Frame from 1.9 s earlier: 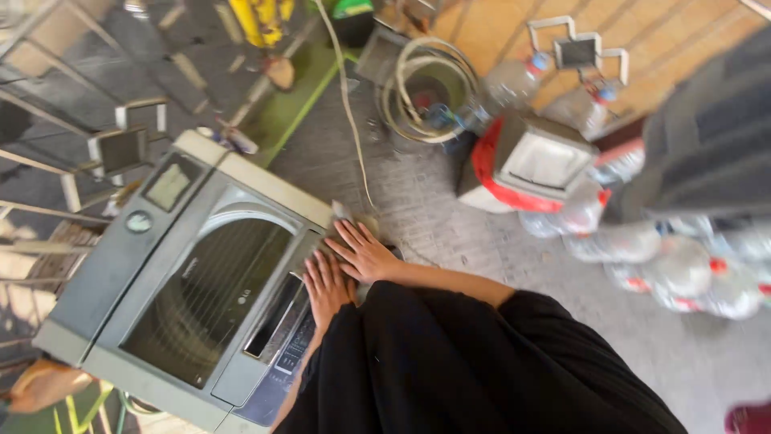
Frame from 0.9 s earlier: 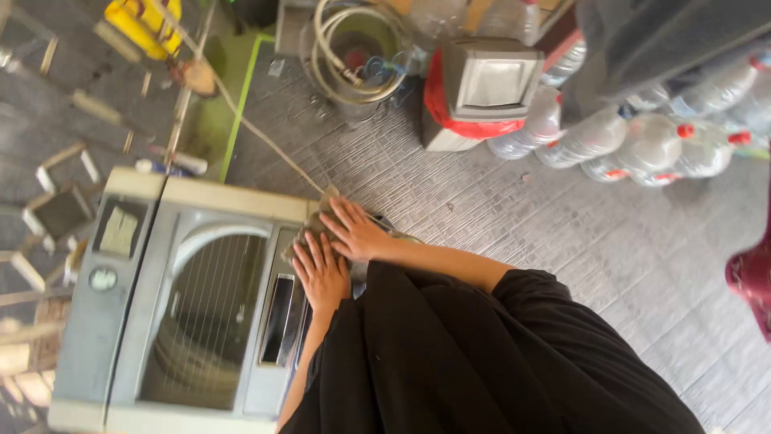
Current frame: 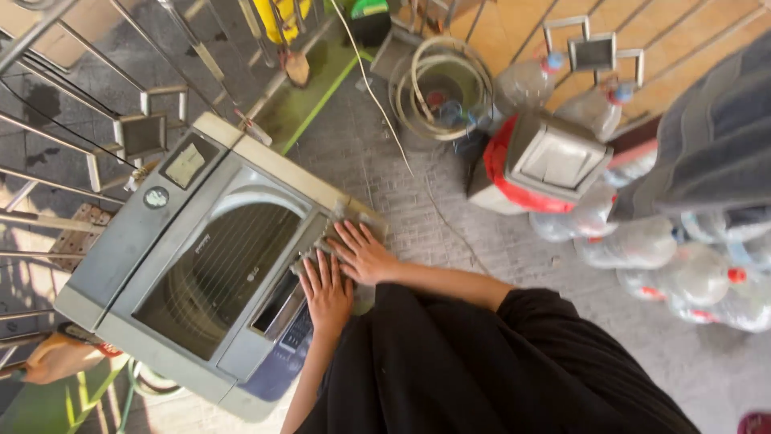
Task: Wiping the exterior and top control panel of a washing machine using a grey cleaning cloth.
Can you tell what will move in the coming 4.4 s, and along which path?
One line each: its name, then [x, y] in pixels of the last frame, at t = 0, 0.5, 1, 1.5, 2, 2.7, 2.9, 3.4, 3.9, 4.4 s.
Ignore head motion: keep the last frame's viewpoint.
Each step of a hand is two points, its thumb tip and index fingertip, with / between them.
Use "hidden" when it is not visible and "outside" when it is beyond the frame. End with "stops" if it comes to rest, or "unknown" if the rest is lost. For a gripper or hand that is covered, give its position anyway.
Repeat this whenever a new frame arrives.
grey cleaning cloth: [331, 246] [477, 190] [476, 156] [514, 162] [520, 158] [555, 170] [559, 167] [570, 183] [567, 183] [533, 166]
left hand: [353, 281]/[335, 258] [447, 220]/[451, 193] [437, 176]/[456, 152] [465, 178]/[486, 154] [489, 182]/[514, 160] [522, 191]/[549, 169] [536, 197]/[566, 173] [532, 202]/[560, 183] [517, 199]/[542, 176] [495, 188]/[515, 162]
right hand: [343, 272]/[332, 241] [455, 207]/[470, 176] [449, 168]/[478, 145] [480, 174]/[517, 155] [501, 176]/[540, 162] [533, 194]/[576, 181] [544, 188]/[574, 171] [544, 200]/[587, 187] [529, 194]/[565, 174] [503, 182]/[531, 159]

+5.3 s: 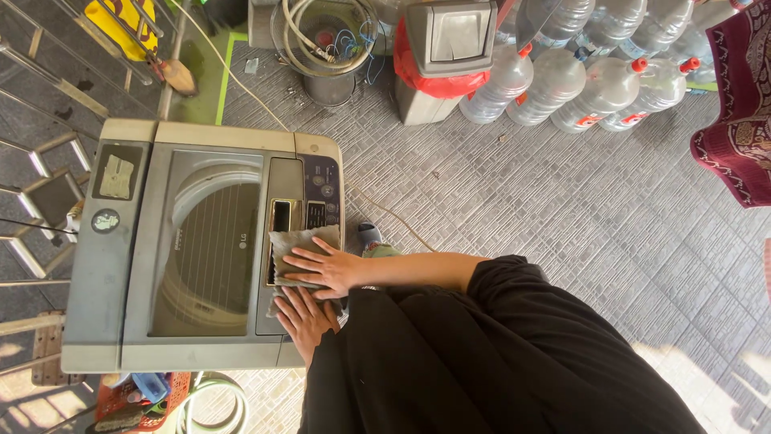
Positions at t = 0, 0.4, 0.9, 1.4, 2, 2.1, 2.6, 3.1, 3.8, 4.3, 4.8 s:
grey cleaning cloth: [302, 270] [314, 293] [326, 296] [314, 288] [327, 276] [329, 271] [327, 257] [320, 262] [319, 244] [315, 222] [295, 218]
left hand: [328, 302]/[298, 287] [341, 321]/[312, 308] [357, 329]/[330, 315] [339, 316]/[318, 308] [343, 284]/[310, 274] [345, 276]/[312, 265] [338, 266]/[306, 264] [333, 267]/[301, 268] [358, 271]/[324, 260] [346, 254]/[328, 241] [340, 244]/[307, 235]
right hand: [314, 300]/[287, 277] [329, 320]/[299, 300] [344, 327]/[315, 305] [332, 309]/[306, 291] [309, 257]/[320, 245] [307, 249]/[322, 236] [309, 250]/[317, 235] [303, 251]/[319, 245] [334, 251]/[314, 228] [327, 234]/[307, 210] [306, 232]/[285, 212]

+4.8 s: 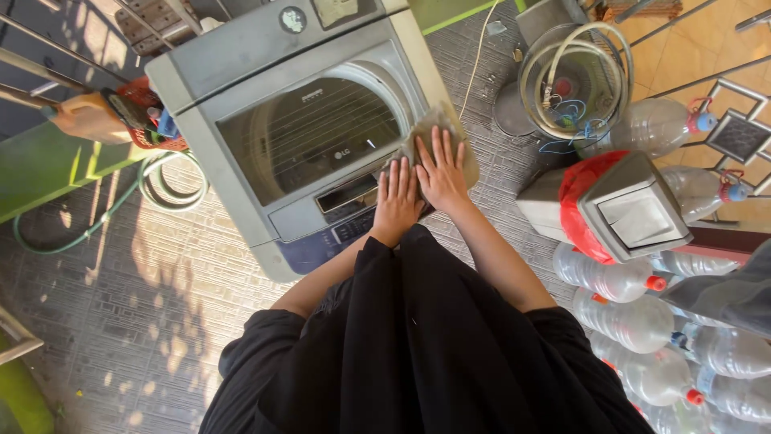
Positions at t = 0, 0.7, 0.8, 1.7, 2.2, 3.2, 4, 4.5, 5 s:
grey cleaning cloth: [424, 149] [421, 188] [415, 186] [340, 187] [335, 181] [369, 194] [427, 148] [413, 100] [412, 71]
left hand: [424, 204]/[415, 170] [407, 218]/[417, 194] [399, 223]/[413, 199] [340, 218]/[329, 202] [334, 213]/[326, 185] [372, 217]/[365, 191] [438, 183]/[435, 153] [435, 131]/[426, 101] [441, 94]/[422, 67]
right hand: [419, 168]/[425, 137] [425, 214]/[431, 183] [420, 218]/[421, 188] [356, 214]/[339, 193] [352, 211]/[336, 189] [395, 217]/[377, 196] [439, 162]/[444, 131] [427, 115]/[428, 87] [431, 81]/[428, 50]

